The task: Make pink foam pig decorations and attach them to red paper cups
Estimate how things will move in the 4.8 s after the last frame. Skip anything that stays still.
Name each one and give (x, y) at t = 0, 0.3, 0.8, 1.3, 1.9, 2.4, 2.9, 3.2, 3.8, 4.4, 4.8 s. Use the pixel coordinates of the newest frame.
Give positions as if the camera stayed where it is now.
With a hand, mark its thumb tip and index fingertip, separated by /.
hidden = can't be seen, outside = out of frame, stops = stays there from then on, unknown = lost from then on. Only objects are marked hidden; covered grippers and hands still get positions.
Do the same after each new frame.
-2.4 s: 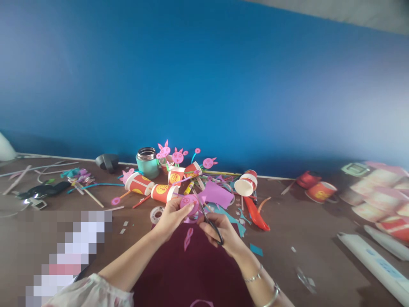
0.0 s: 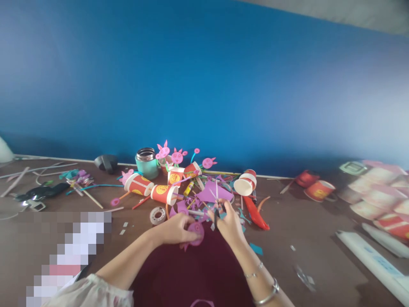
black-handled scissors: (216, 210) (217, 205) (220, 204) (223, 211) (207, 221) (209, 221) (211, 224) (211, 222) (209, 216) (225, 209) (224, 209)
pink foam sheet with drawn circles: (181, 207) (184, 209) (186, 213) (203, 197) (184, 190) (188, 196) (195, 204) (195, 204) (192, 198) (194, 231) (201, 197)
left hand: (198, 236)/(196, 240) (184, 210)/(189, 204) (181, 209)/(187, 203) (197, 199)/(189, 200) (187, 194)/(179, 202) (192, 199)/(179, 210) (200, 207)/(192, 213) (199, 206)/(192, 210) (193, 199)/(188, 210) (210, 231)/(211, 226) (196, 194)/(191, 200)
right hand: (210, 211)/(216, 204) (213, 211)/(215, 205) (214, 208)/(217, 203) (214, 205)/(216, 202) (198, 225)/(199, 226) (198, 225)/(198, 226) (197, 226)/(201, 227) (197, 224)/(204, 228) (200, 219)/(199, 220) (218, 207)/(220, 214) (216, 211)/(213, 211)

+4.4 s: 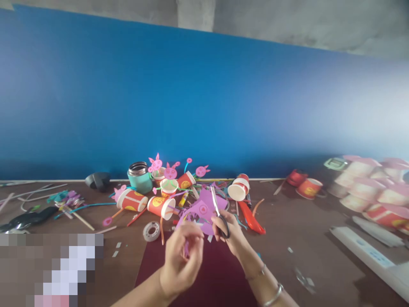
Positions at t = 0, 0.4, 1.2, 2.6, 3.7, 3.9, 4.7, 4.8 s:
black-handled scissors: (219, 217) (217, 217) (204, 231) stops
pink foam sheet with drawn circles: (187, 244) (194, 207) (195, 209) (194, 210) stops
left hand: (203, 241)/(204, 236) (189, 205)/(184, 212) (193, 213)/(188, 218) (196, 214)/(195, 222) (195, 211)/(194, 217) (195, 211)/(193, 218) (192, 208)/(190, 216) (192, 208)/(190, 215)
right hand: (211, 216)/(215, 222) (210, 220)/(208, 220) (192, 238)/(194, 234) (195, 233)/(195, 230) (194, 232)/(196, 232) (192, 232)/(196, 232) (195, 228)/(199, 235) (195, 229)/(199, 236)

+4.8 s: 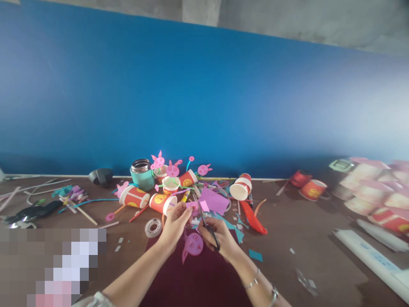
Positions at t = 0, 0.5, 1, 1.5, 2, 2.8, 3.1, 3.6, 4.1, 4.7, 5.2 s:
red paper cup with orange straw arms: (163, 204) (163, 204) (163, 204) (163, 204) (148, 212) (138, 216) stops
left hand: (194, 206)/(191, 213) (194, 206)/(190, 211) (193, 207)/(187, 212) (188, 204)/(185, 211) (200, 218)/(193, 232) (196, 210)/(189, 223) (195, 209)/(189, 223) (194, 207)/(189, 219) stops
right hand: (197, 227)/(200, 234) (197, 228)/(203, 235) (198, 230)/(203, 236) (199, 232)/(203, 237) (201, 223)/(204, 228) (193, 231)/(196, 230) stops

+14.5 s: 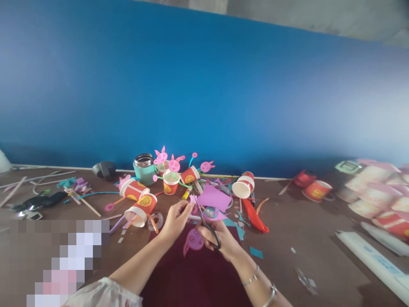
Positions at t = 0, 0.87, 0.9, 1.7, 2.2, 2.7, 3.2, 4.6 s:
black-handled scissors: (206, 224) (207, 226) (207, 226) (227, 211) (231, 209) (222, 214) (222, 214) (207, 225)
small pink foam scrap: hidden hidden hidden (210, 224) (210, 222) (208, 213) (204, 211) (199, 206)
left hand: (193, 203)/(192, 213) (195, 204)/(192, 215) (195, 204)/(192, 215) (185, 217)/(190, 220) (209, 227)/(212, 222) (203, 219)/(207, 217) (202, 213)/(196, 217) (198, 209)/(192, 217)
right hand: (197, 229)/(197, 231) (198, 229)/(201, 234) (199, 228)/(202, 234) (223, 204)/(226, 212) (222, 203)/(224, 213) (213, 211)/(214, 206) (212, 213)/(213, 206) (198, 223)/(199, 226)

